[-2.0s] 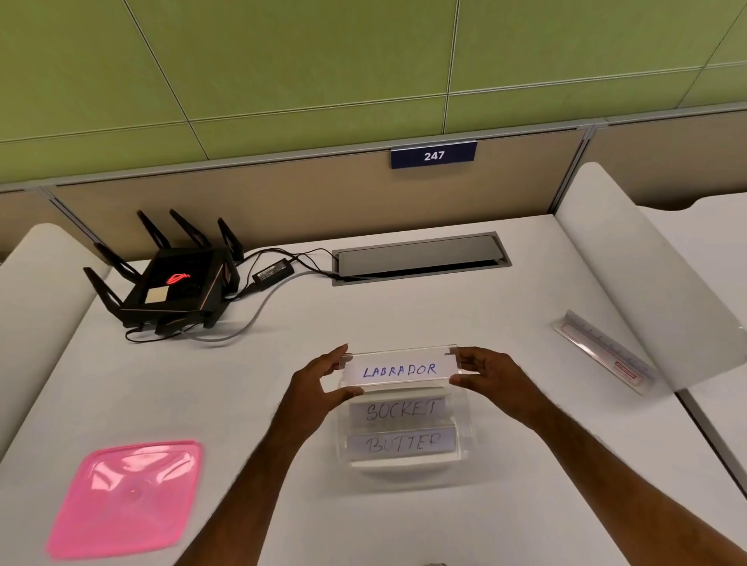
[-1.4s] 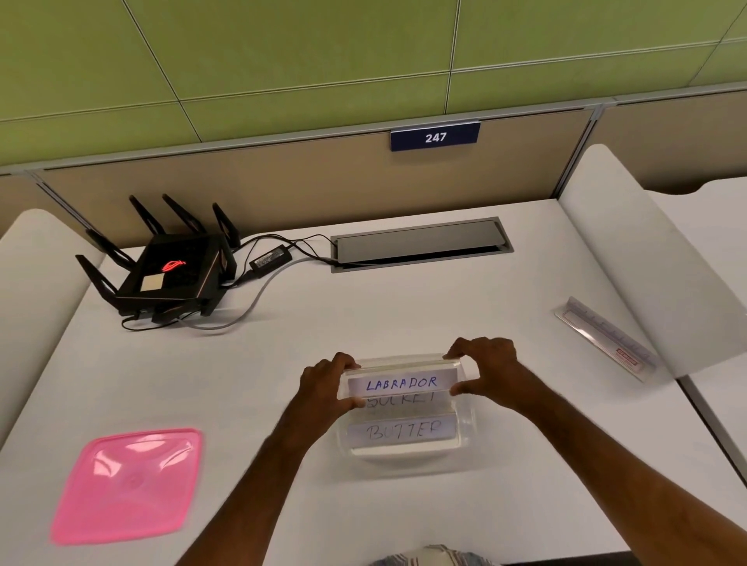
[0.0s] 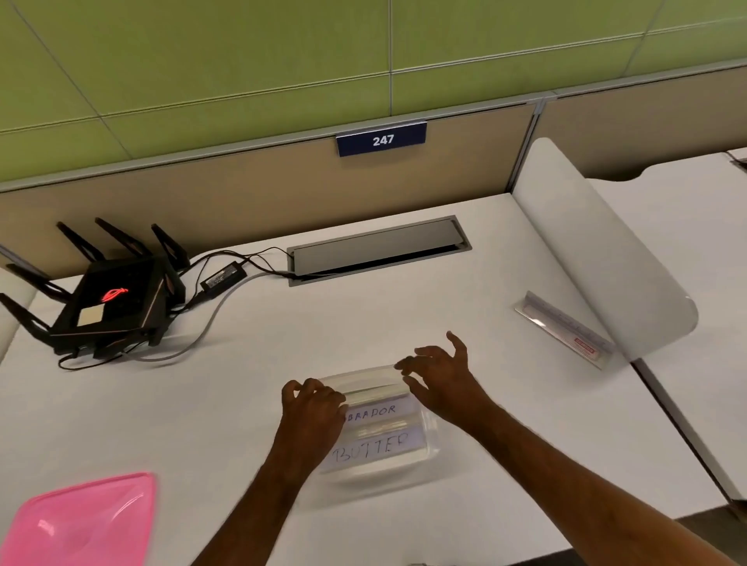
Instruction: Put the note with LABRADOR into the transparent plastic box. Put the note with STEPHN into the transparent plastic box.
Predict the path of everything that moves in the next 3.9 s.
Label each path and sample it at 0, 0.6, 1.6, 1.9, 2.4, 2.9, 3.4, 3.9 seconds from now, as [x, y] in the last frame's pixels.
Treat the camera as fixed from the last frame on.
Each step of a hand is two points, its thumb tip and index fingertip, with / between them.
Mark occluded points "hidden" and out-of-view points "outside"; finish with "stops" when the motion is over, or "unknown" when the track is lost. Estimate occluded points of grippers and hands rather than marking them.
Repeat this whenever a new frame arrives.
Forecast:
STEPHN note: [565, 329] [565, 329] [569, 328] [568, 326] [562, 299] [515, 283] [434, 299] [363, 324]
left hand: [340, 409]/[338, 411] [446, 347]/[433, 320] [545, 299]/[517, 287] [547, 304]/[526, 290] [522, 285]/[513, 279] [467, 284]/[453, 273] [389, 308]/[372, 283] [316, 347]/[301, 310]
right hand: [409, 381]/[402, 373] [530, 356]/[546, 341] [588, 345]/[620, 348] [590, 343]/[619, 344] [590, 334]/[618, 316] [572, 309]/[576, 293] [495, 316]/[495, 305] [418, 335]/[424, 299]

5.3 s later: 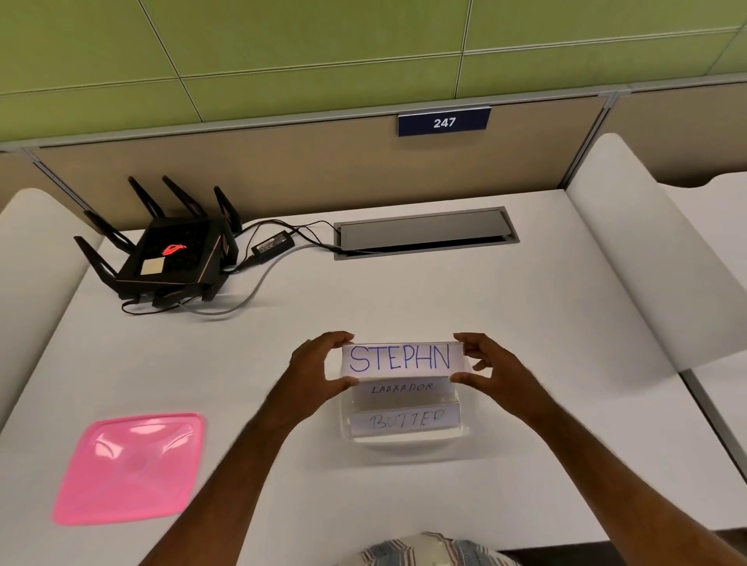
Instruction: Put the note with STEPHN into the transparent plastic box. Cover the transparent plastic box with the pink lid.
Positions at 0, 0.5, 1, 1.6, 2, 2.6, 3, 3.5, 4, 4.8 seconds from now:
STEPHN note: [403, 358] [403, 394] [404, 414] [403, 407] stops
pink lid: [132, 467] [132, 467] [132, 467] [132, 467] [132, 467] [132, 467] [132, 467] [132, 467] [146, 463] [135, 442]
left hand: [358, 381]/[351, 337] [359, 417]/[361, 385] [364, 407]/[380, 394] [356, 393]/[348, 358] [359, 391]/[361, 377] [254, 401]/[238, 376] [185, 424]/[163, 402] [118, 454]/[89, 442] [108, 462]/[65, 460] [82, 440]/[48, 447]
right hand: [452, 377]/[456, 337] [450, 411]/[444, 377] [460, 425]/[451, 404] [459, 414]/[451, 395] [417, 383]/[419, 379] [325, 365]/[339, 330] [267, 380]/[282, 343] [210, 421]/[226, 386] [196, 444]/[218, 402] [187, 423]/[181, 385]

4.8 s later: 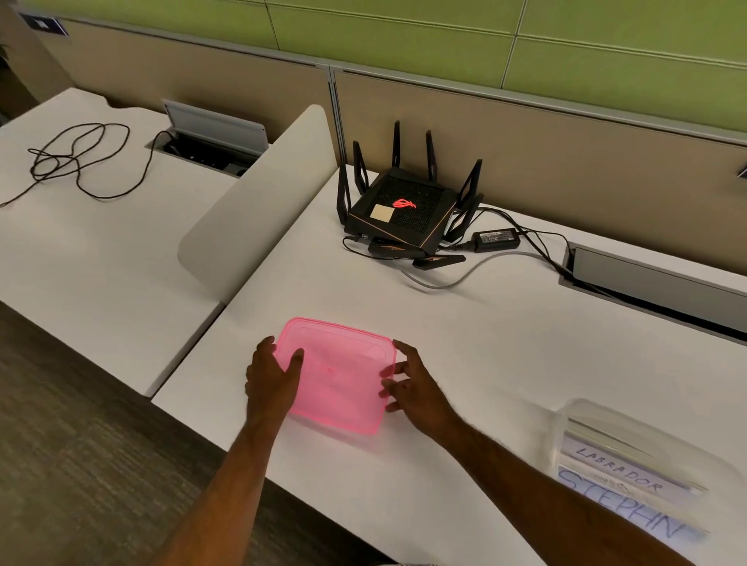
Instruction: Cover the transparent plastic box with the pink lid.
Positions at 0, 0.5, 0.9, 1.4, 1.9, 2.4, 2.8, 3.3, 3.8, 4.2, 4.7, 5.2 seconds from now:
pink lid: [334, 373] [388, 344] [459, 327] [564, 359] [638, 398] [683, 424] [679, 466] [661, 489] [650, 477] [651, 479] [644, 484] [636, 483]
left hand: [301, 350]/[273, 340] [331, 315]/[329, 314] [368, 290]/[393, 298] [468, 304]/[462, 303] [547, 367]/[515, 342] [589, 402]/[577, 371] [599, 437]/[590, 399] [571, 434]/[572, 425] [571, 409]/[570, 402] [575, 408]/[578, 404] [579, 407]/[589, 398] [576, 406]/[582, 396]
right hand: [390, 386]/[394, 347] [452, 358]/[447, 328] [536, 359]/[534, 341] [672, 409]/[664, 391] outside outside outside outside outside outside outside outside

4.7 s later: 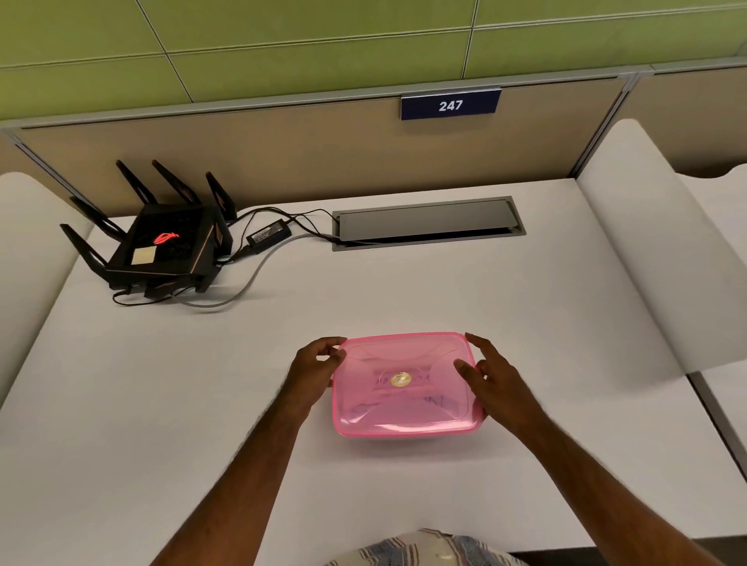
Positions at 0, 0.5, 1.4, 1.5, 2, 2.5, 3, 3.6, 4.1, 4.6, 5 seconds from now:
left hand: [341, 351]/[346, 339] [341, 350]/[345, 340] [343, 352]/[346, 341] [343, 352]/[346, 340] [335, 353]/[337, 339] [334, 350]/[337, 341] [339, 342]/[340, 343] [339, 396]/[328, 402] [346, 409]/[336, 431] stops
right hand: [458, 362]/[465, 335] [458, 364]/[462, 344] [471, 370]/[471, 346] [471, 369]/[472, 345] [460, 366]/[454, 333] [433, 360]/[444, 331] [410, 366]/[423, 328] stops

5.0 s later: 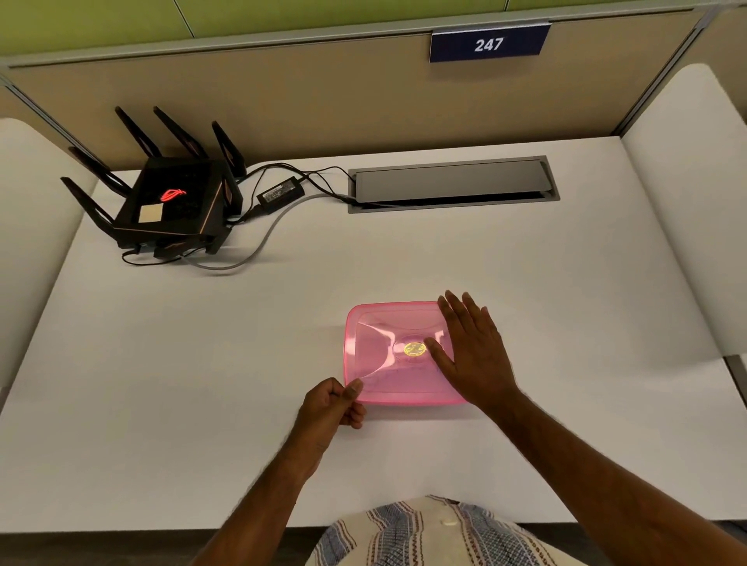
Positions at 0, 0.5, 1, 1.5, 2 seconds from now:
pink lid: [414, 351] [417, 351] [417, 352] [418, 353] [423, 337]
left hand: [361, 384]/[352, 402] [352, 317]/[351, 323] [355, 318]/[353, 319] [358, 368]/[355, 344] [365, 353]/[361, 330]
right hand: [431, 337]/[446, 299] [475, 303]/[470, 316] [475, 311]/[471, 312] [480, 370]/[474, 345] [486, 354]/[483, 330]

